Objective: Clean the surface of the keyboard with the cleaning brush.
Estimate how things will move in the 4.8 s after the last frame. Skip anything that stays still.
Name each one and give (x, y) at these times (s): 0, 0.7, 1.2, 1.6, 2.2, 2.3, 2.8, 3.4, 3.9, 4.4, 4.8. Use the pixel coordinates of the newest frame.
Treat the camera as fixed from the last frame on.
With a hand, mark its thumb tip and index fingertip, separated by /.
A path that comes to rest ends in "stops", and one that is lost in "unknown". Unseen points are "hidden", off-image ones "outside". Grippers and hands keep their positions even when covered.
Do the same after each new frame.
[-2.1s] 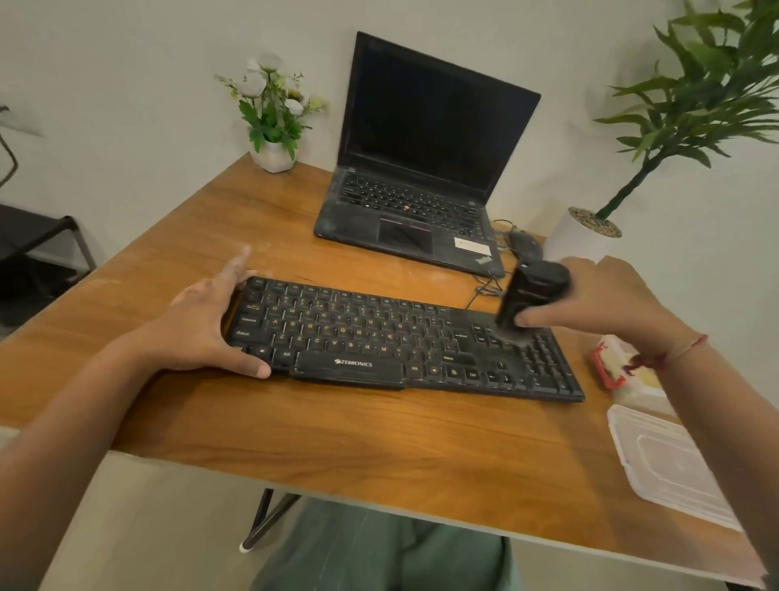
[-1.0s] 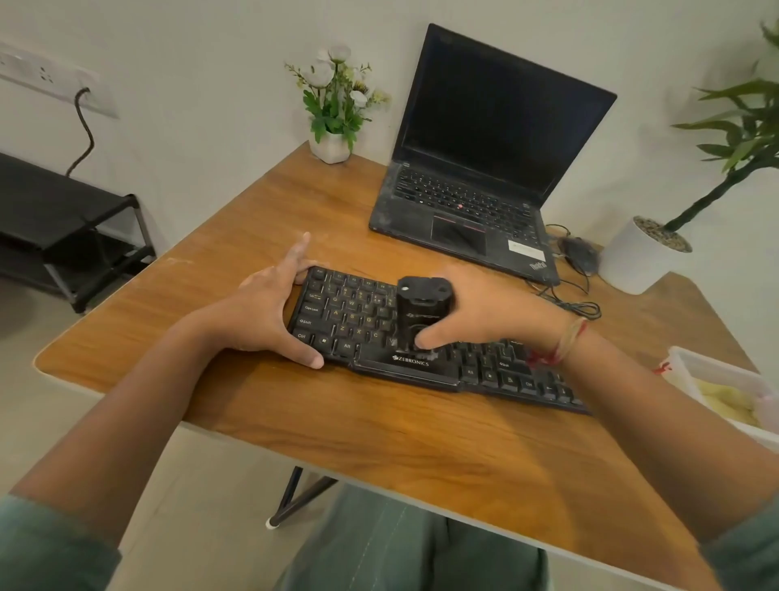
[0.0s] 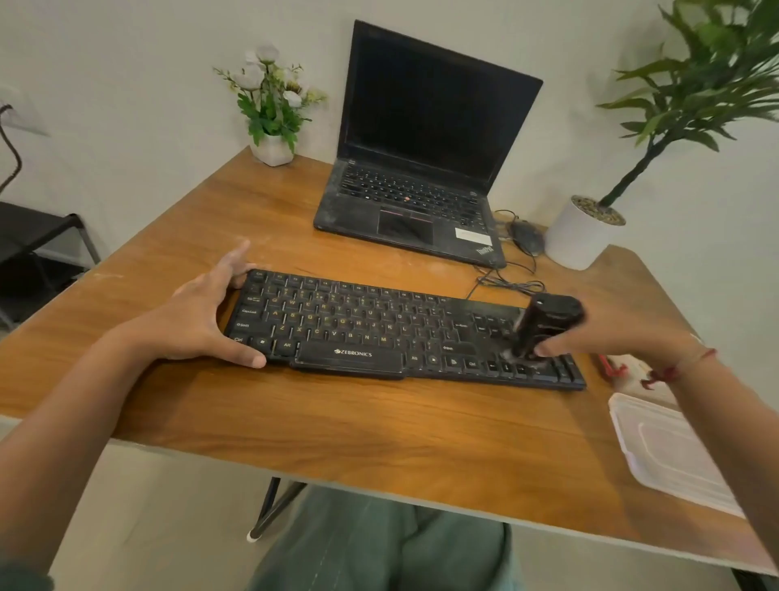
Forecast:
black cleaning brush: (543, 325) (593, 327) (594, 332) (526, 291) (254, 287) (252, 291) (355, 312) (533, 339) (540, 338) (607, 337) (594, 355)
left hand: (265, 365)/(254, 239) (265, 366)/(260, 240) (266, 364)/(259, 241) (266, 366)/(257, 242) (262, 368)/(279, 287) (262, 365)/(278, 288) (261, 370)/(255, 242) (261, 370)/(260, 249) (260, 372)/(268, 256) stops
right hand: (529, 348)/(542, 327) (585, 360)/(600, 338) (581, 373)/(600, 346) (508, 326)/(507, 306) (225, 316)/(242, 297) (226, 320)/(243, 302) (339, 341)/(344, 313) (520, 372)/(524, 347) (530, 373)/(527, 348) (599, 373)/(611, 358) (578, 385)/(604, 378)

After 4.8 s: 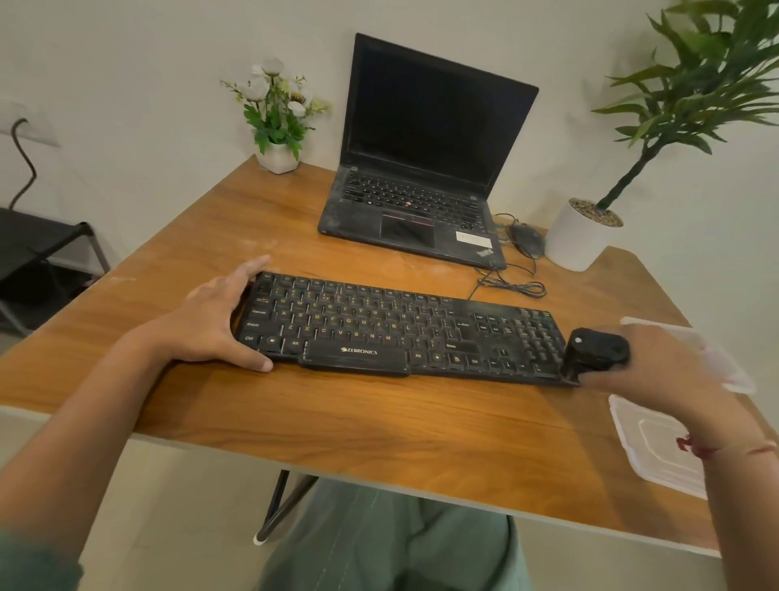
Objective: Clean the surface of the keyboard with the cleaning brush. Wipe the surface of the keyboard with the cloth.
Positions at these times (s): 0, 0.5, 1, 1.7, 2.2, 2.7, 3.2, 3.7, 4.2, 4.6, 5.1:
black cleaning brush: (593, 353) (491, 367) (584, 412) (547, 428) stops
yellow cloth: (675, 360) (675, 360) (675, 360) (675, 360) (675, 360) (675, 356) (675, 352) (675, 348) (633, 266) (463, 283) (408, 331)
left hand: (271, 369)/(275, 257) (274, 367)/(272, 254) (279, 367)/(282, 265) (286, 365)/(273, 259) (286, 363)/(275, 260) (285, 364)/(281, 267) (285, 366)/(282, 265) (284, 365)/(281, 265) (283, 365)/(282, 265) (283, 366)/(278, 260) (260, 293)/(263, 245)
right hand: (576, 380)/(601, 373) (467, 379)/(480, 350) (575, 397)/(613, 382) (555, 401)/(578, 382) (588, 399)/(606, 364) (670, 364)/(650, 350) (649, 350)/(634, 347) (694, 326)/(680, 330) (675, 233)/(687, 243) (469, 244)/(479, 232) (404, 293)/(416, 269)

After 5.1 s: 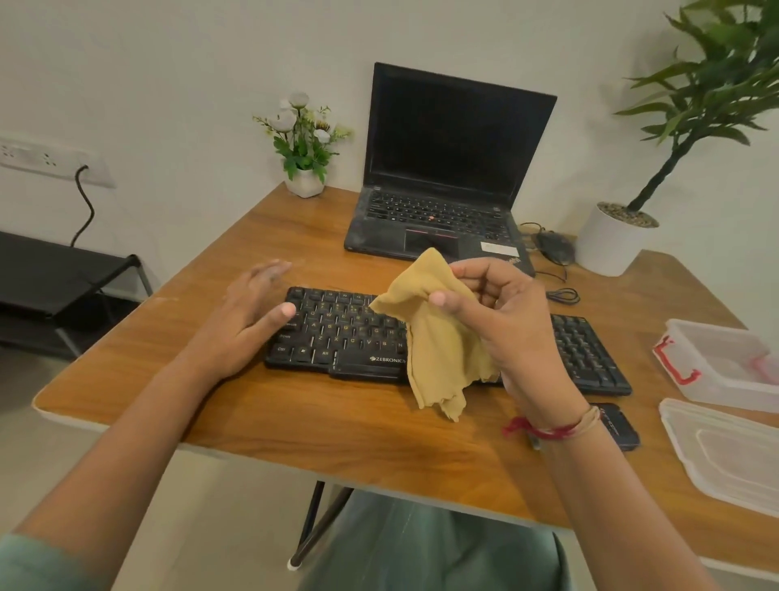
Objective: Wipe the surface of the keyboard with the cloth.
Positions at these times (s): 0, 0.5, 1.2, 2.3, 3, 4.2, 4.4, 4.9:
yellow cloth: (436, 334) (431, 351) (445, 321) (392, 336) (392, 365) (331, 308) (328, 293) (344, 239)
left hand: (292, 304)/(293, 260) (407, 284)/(425, 263) (393, 253)/(388, 251) (348, 269)/(417, 308) (399, 315)/(416, 310) (306, 370)/(289, 260) stops
right hand: (430, 297)/(442, 273) (428, 314)/(424, 298) (493, 313)/(474, 294) (388, 372)/(345, 312) (407, 316)/(369, 319) (334, 310)/(307, 295) (317, 285)/(321, 290) (339, 229)/(326, 223)

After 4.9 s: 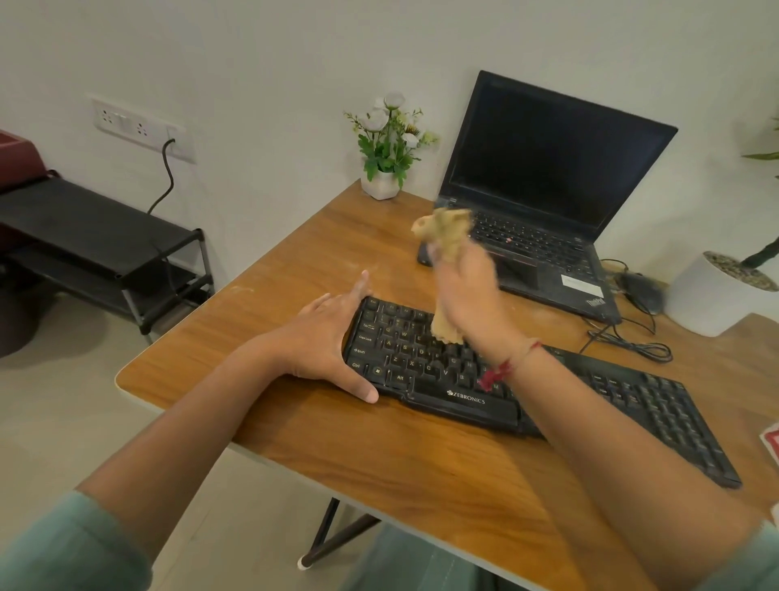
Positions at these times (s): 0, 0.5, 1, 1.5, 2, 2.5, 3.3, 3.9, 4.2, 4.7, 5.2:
yellow cloth: (446, 262) (408, 321) (395, 321) (396, 325) (398, 339) (433, 335) (410, 329) (421, 336) (410, 356) (382, 328) (381, 323)
left hand: (382, 399)/(375, 272) (382, 396)/(364, 257) (380, 399)/(362, 253) (380, 397)/(361, 253) (381, 400)/(366, 254) stops
right hand: (436, 248)/(422, 239) (414, 335)/(372, 293) (395, 331)/(369, 287) (382, 339)/(349, 301) (395, 357)/(358, 323) (428, 347)/(399, 304) (396, 344)/(375, 296) (422, 345)/(392, 315) (395, 371)/(364, 348) (384, 326)/(352, 307) (373, 321)/(358, 333)

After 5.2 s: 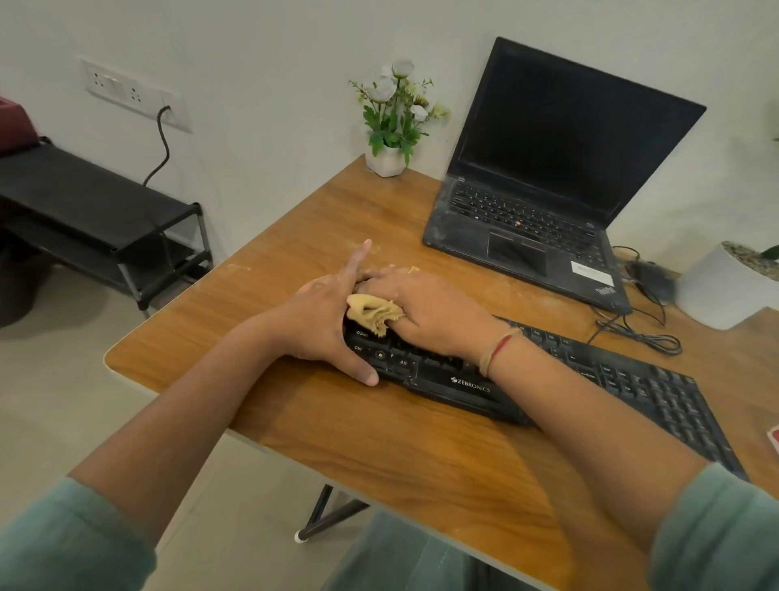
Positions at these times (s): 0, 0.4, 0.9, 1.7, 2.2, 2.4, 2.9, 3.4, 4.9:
yellow cloth: (383, 307) (387, 299) (389, 324) (413, 314) (420, 351) (452, 323) (412, 332) (432, 343) (463, 363)
right hand: (376, 305)/(359, 317) (380, 292)/(359, 287) (369, 332)/(344, 329) (422, 307)/(399, 288) (408, 366)/(375, 319) (445, 330)/(427, 287) (391, 346)/(356, 311) (432, 352)/(407, 309) (456, 373)/(432, 331)

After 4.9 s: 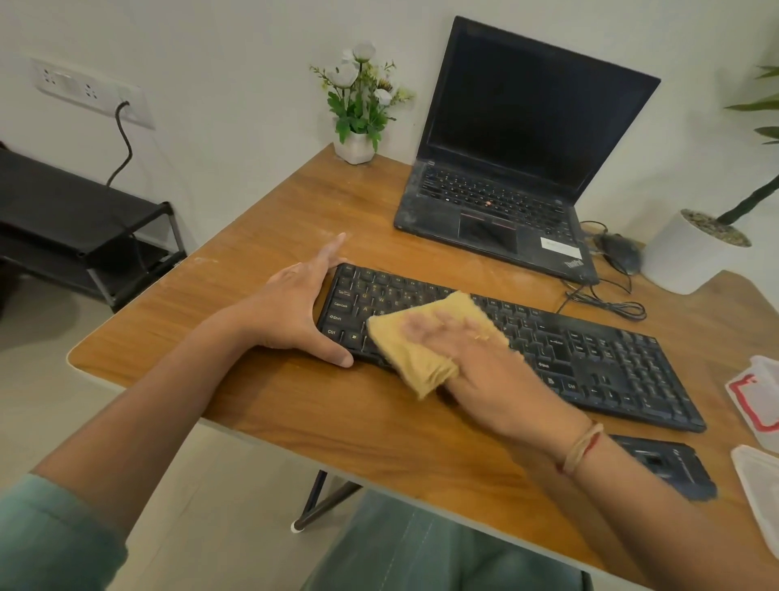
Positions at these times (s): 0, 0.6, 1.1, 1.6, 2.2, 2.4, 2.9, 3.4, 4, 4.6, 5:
yellow cloth: (432, 339) (449, 340) (400, 354) (370, 325) (413, 376) (500, 356) (475, 384) (423, 389) (512, 376) (476, 378) (483, 375)
right hand: (426, 348)/(401, 309) (433, 354)/(410, 310) (390, 373)/(344, 327) (338, 343)/(312, 293) (395, 397)/(369, 330) (477, 365)/(483, 311) (444, 389)/(459, 325) (400, 400)/(390, 332) (487, 381)/(508, 325) (455, 390)/(457, 327) (466, 391)/(463, 327)

